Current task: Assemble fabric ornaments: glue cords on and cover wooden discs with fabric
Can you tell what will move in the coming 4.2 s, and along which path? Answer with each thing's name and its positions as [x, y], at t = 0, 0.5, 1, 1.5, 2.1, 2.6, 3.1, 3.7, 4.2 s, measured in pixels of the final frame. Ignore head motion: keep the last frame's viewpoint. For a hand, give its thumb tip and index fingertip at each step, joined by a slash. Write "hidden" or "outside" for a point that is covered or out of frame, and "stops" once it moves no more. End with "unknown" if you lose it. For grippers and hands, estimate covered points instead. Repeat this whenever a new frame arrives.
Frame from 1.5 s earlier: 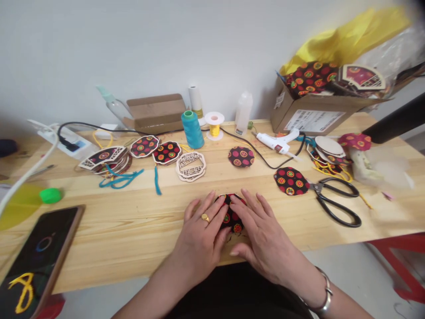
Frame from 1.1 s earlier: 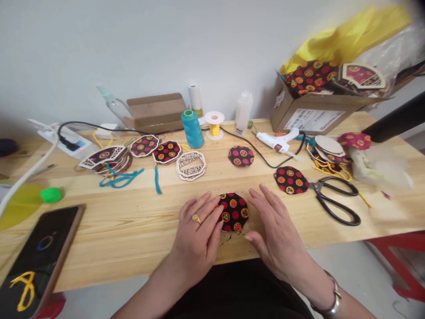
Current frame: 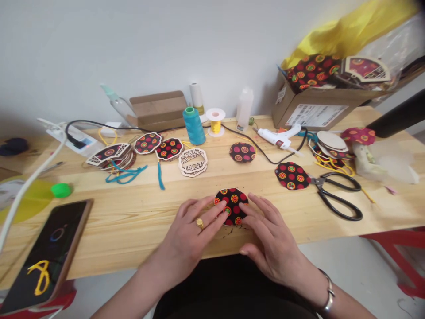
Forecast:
left hand: [211, 225]/[229, 215] [212, 222]/[227, 216] [210, 222]/[226, 216] [229, 218]/[232, 201] [222, 232]/[235, 218] [217, 234]/[229, 220] [216, 236]/[232, 225] [220, 212]/[226, 195] [217, 212]/[220, 190]
right hand: [238, 249]/[241, 223] [238, 248]/[241, 225] [238, 246]/[241, 223] [236, 244]/[243, 216] [241, 266]/[242, 231] [244, 266]/[244, 232] [237, 273]/[241, 246] [241, 214]/[233, 201] [243, 211]/[235, 197]

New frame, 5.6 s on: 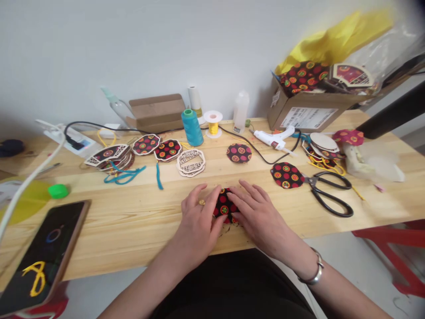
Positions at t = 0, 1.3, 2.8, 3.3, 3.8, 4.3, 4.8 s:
left hand: [221, 212]/[222, 186] [192, 218]/[213, 203] [220, 210]/[226, 196] [215, 225]/[228, 212] [210, 229]/[225, 217] [210, 228]/[225, 212] [225, 222]/[220, 183]
right hand: [237, 211]/[226, 195] [245, 227]/[240, 200] [226, 225]/[224, 198] [239, 245]/[233, 210] [239, 257]/[231, 218] [239, 248]/[234, 211] [245, 223]/[245, 192]

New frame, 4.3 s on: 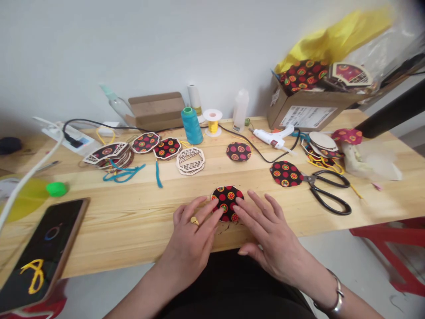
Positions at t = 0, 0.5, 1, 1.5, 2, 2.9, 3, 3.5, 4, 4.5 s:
wooden disc covered in black patterned fabric: [227, 204] [228, 204] [228, 206] [231, 203] [234, 213] [209, 192] [209, 192] [204, 188] [205, 188] [205, 181]
black-handled scissors: [322, 187] [322, 187] [322, 187] [322, 187] [322, 187] [332, 200] [332, 200] [357, 187] [367, 158] [329, 190]
black patterned fabric cutout: [286, 174] [286, 174] [286, 174] [286, 174] [286, 174] [286, 174] [286, 174] [313, 174] [332, 155] [303, 162]
left hand: [210, 226]/[224, 210] [224, 219]/[220, 181] [225, 217]/[221, 181] [235, 218]/[212, 183] [230, 216]/[233, 215] [207, 198]/[208, 196] [207, 197]/[207, 195] [204, 195]/[202, 191] [205, 195]/[203, 191] [205, 188]/[201, 187]
right hand: [238, 245]/[233, 208] [244, 221]/[244, 190] [246, 221]/[250, 188] [247, 200]/[241, 204] [251, 207]/[243, 209] [333, 204]/[328, 192] [329, 204]/[329, 192] [343, 197]/[357, 189] [342, 170]/[369, 156] [305, 187]/[296, 182]

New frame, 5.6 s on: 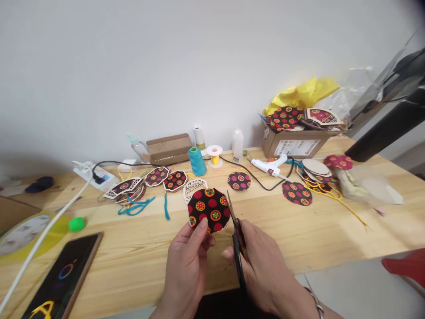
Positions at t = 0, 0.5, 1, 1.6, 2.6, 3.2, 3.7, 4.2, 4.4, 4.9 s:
wooden disc covered in black patterned fabric: [209, 211] [209, 212] [209, 212] [209, 212] [209, 213] [230, 237] [239, 251] [236, 261] [235, 253] [232, 242]
black-handled scissors: [237, 237] [237, 237] [239, 235] [240, 233] [241, 234] [278, 215] [272, 224] [267, 236] [268, 230] [272, 223]
left hand: [209, 220]/[207, 217] [210, 222]/[208, 218] [211, 222]/[210, 221] [211, 222]/[211, 220] [210, 223]/[209, 220] [227, 240]/[230, 230] [231, 247]/[236, 235] [230, 235]/[230, 237] [217, 225]/[227, 226] [232, 244]/[233, 236]
right hand: [225, 245]/[232, 240] [225, 243]/[236, 243] [226, 239]/[238, 238] [233, 237]/[241, 240] [235, 240]/[244, 245] [254, 231]/[264, 223] [250, 239]/[260, 235] [247, 250]/[255, 245] [247, 241]/[256, 239] [247, 229]/[254, 228]

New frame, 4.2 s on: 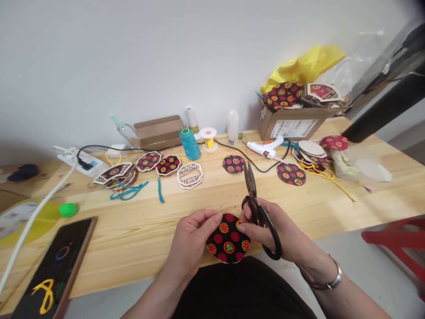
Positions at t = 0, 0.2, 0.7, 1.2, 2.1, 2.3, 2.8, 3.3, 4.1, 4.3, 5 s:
wooden disc covered in black patterned fabric: [228, 237] [227, 230] [225, 221] [209, 207] [208, 206] [208, 206] [208, 206] [207, 205] [213, 211] [214, 212] [216, 214]
black-handled scissors: [258, 212] [259, 206] [263, 200] [256, 222] [247, 221] [246, 221] [245, 220] [245, 215] [253, 219] stops
left hand: [223, 215]/[223, 216] [209, 205]/[220, 206] [224, 222]/[226, 215] [209, 211]/[209, 206] [209, 209]/[208, 206] [209, 209]/[207, 206] [208, 210]/[207, 206] [208, 209]/[206, 204] [212, 214]/[213, 208] [213, 214]/[214, 208] [216, 218]/[216, 209]
right hand: [239, 226]/[247, 222] [239, 219]/[248, 216] [239, 208]/[247, 207] [236, 234]/[259, 229] [235, 230]/[252, 226] [233, 230]/[251, 224] [232, 226]/[251, 222] [230, 225]/[251, 223] [240, 232]/[257, 222] [240, 230]/[256, 221] [235, 229]/[256, 222]

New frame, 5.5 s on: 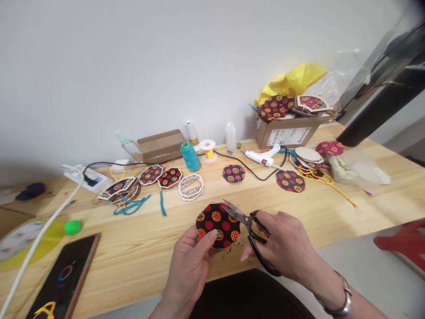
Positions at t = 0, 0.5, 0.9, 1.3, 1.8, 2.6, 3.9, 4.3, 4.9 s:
wooden disc covered in black patterned fabric: [218, 226] [217, 225] [211, 220] [214, 221] [227, 230] [228, 223] [229, 222] [226, 227] [226, 227]
black-handled scissors: [255, 230] [254, 228] [294, 220] [318, 212] [316, 204] stops
left hand: [217, 229]/[219, 219] [217, 228]/[217, 218] [212, 224]/[211, 220] [211, 224]/[214, 218] [224, 234]/[229, 225] [209, 233]/[209, 217] [230, 236]/[214, 205] [231, 236]/[215, 206] [204, 248]/[221, 244]
right hand: [240, 240]/[261, 234] [243, 231]/[264, 235] [291, 221]/[300, 224] [329, 213]/[325, 214] [245, 214]/[240, 215] [247, 202]/[243, 197] [258, 222]/[244, 206] [260, 226]/[244, 208] [263, 244]/[239, 239]

